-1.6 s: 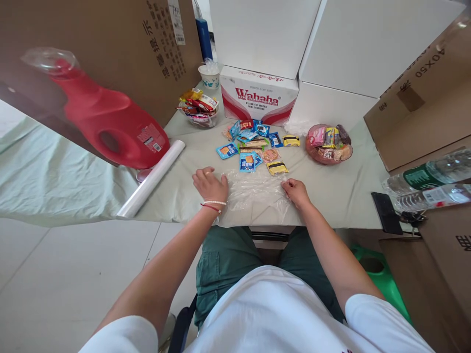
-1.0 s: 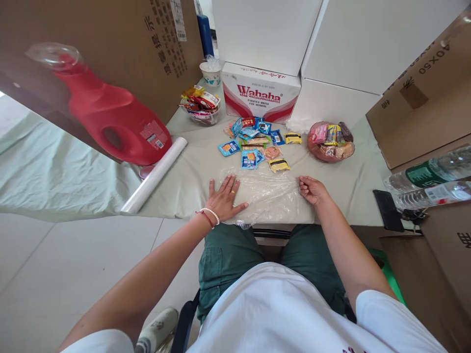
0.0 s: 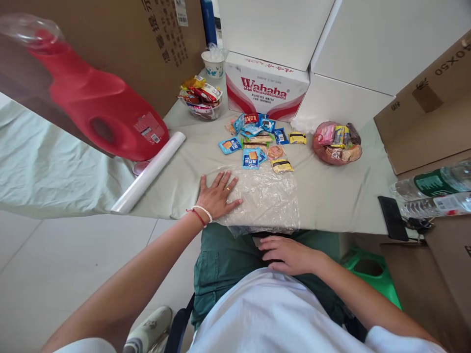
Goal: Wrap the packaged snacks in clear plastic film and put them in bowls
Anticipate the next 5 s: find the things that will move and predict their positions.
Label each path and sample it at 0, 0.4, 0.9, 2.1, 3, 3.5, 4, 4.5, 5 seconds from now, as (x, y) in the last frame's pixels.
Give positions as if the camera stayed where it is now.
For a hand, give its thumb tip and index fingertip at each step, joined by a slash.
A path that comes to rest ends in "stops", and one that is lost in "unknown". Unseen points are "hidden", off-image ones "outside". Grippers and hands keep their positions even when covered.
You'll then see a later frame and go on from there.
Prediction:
bunch of light blue snack packets: (252, 158) (252, 158) (251, 159) (255, 163) (230, 150) (247, 139) (283, 184) (255, 197) (254, 201)
left hand: (241, 199)/(238, 179) (240, 209)/(241, 186) (240, 208)/(240, 186) (240, 206)/(240, 186) (239, 206)/(240, 187) (240, 198)/(241, 183) (239, 205)/(240, 178) unknown
right hand: (266, 267)/(259, 263) (288, 161)/(285, 164) (250, 157)/(262, 152) (261, 165)/(252, 155) (240, 150)/(234, 147) (254, 150)/(246, 137) (289, 190)/(285, 178) (261, 200)/(256, 195) (252, 215)/(255, 198)

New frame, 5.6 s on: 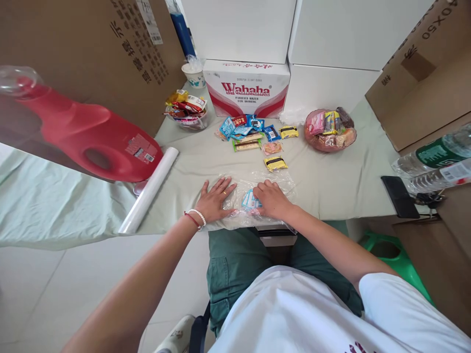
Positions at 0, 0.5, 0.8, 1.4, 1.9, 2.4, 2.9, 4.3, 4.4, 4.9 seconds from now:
clear plastic film sheet: (254, 201) (251, 201) (253, 200) (254, 198) (253, 198) (253, 197) (254, 194) (264, 199) (264, 200) (240, 207)
bunch of light blue snack packets: (252, 202) (250, 202) (255, 202) (256, 201) (256, 201) (256, 201) (257, 199) (258, 198) (258, 199) (241, 207)
left hand: (236, 209)/(235, 185) (236, 209)/(235, 186) (224, 207)/(232, 191) (226, 204)/(226, 208) (223, 199)/(223, 204) (210, 202)/(208, 196) (243, 209)/(253, 200) (272, 215)/(273, 201) (271, 216)/(272, 201) (262, 228)/(266, 215)
right hand: (250, 212)/(255, 200) (251, 214)/(246, 199) (263, 199)/(257, 198) (290, 208)/(278, 205) (285, 185)/(280, 187) (284, 175)/(283, 170) (252, 179)/(250, 177) (283, 202)/(283, 193) (285, 199)/(285, 194) (239, 198)/(243, 194)

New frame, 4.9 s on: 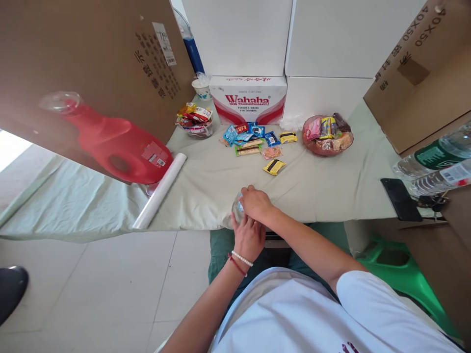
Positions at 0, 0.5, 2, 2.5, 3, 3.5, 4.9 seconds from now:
clear plastic film sheet: (241, 207) (252, 196) hidden (321, 111) stops
bunch of light blue snack packets: (241, 207) (252, 196) hidden (321, 111) stops
clear plastic film sheet: (291, 124) (291, 124) (291, 124) (286, 121) (293, 141) (267, 202) (263, 202)
left hand: (260, 227)/(264, 215) (222, 203)/(224, 201) (227, 203)/(227, 194) (227, 203)/(227, 195) (227, 200)/(226, 197) (269, 199)/(263, 203) (266, 202)/(263, 208)
right hand: (239, 199)/(243, 195) (246, 207)/(246, 204) (323, 113)/(328, 115) (291, 125)/(291, 129) (294, 139)/(295, 139) (281, 190)/(279, 193) (267, 240)/(259, 236)

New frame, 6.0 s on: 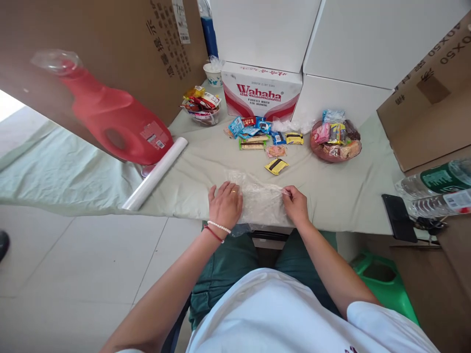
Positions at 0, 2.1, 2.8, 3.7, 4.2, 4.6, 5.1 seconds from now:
bunch of light blue snack packets: (243, 128) (236, 138) (222, 140) (303, 163) (259, 168) (246, 189) (250, 187)
left hand: (239, 196)/(242, 189) (228, 188)/(228, 176) stops
right hand: (283, 192)/(281, 194) (256, 139)/(248, 138) (231, 139)/(224, 134) (307, 169)/(305, 163) (266, 173)/(263, 166) (251, 193)/(246, 181) (254, 190)/(251, 183)

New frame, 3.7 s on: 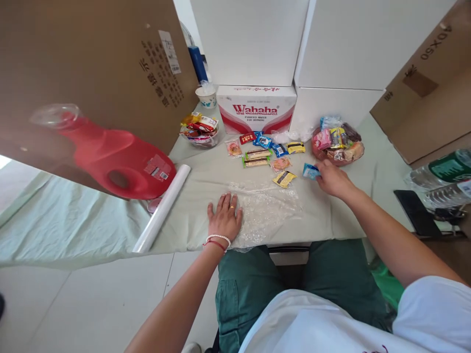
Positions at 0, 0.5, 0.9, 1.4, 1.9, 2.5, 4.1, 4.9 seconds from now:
clear plastic film sheet: (263, 216) (263, 217) (264, 217) (265, 218) (265, 218) (261, 218) (253, 210) (269, 207)
bunch of light blue snack packets: (311, 172) (270, 186) (258, 207) (264, 206) (262, 210) (264, 210) (259, 209) (261, 207)
left hand: (239, 209)/(236, 196) (239, 209)/(236, 196) (240, 209)/(236, 196) (240, 209)/(236, 197) (239, 209)/(236, 197) (229, 250)/(242, 232) (211, 204)/(220, 201) (275, 221)/(276, 211)
right hand: (316, 178)/(312, 171) (278, 189)/(273, 181) (264, 211)/(256, 199) (268, 208)/(263, 201) (266, 206)/(264, 196) (298, 235)/(292, 234) (266, 219)/(251, 218) (289, 215)/(283, 209)

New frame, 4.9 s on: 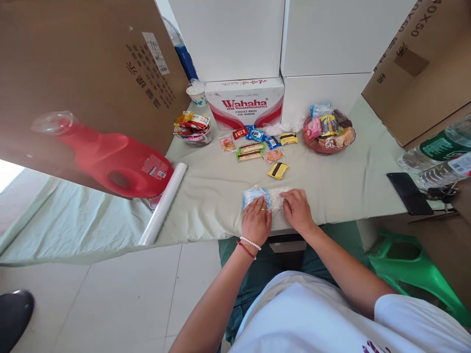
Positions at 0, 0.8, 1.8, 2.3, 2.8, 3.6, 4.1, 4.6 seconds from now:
clear plastic film sheet: (265, 198) (260, 198) (266, 194) (333, 124) (329, 133) (323, 145) stops
bunch of light blue snack packets: (256, 198) (260, 198) (265, 194) (333, 124) (329, 133) (323, 145) stops
clear plastic film sheet: (274, 129) (274, 129) (274, 129) (274, 129) (274, 129) (274, 129) (276, 126) (283, 158)
left hand: (269, 211)/(270, 201) (264, 222)/(268, 213) (232, 203)/(234, 201) (234, 205)/(236, 201) (235, 206)/(236, 200) (234, 207)/(235, 202) stops
right hand: (282, 204)/(277, 198) (237, 201)/(239, 199) (259, 204)/(255, 202) (339, 118)/(329, 114) unknown

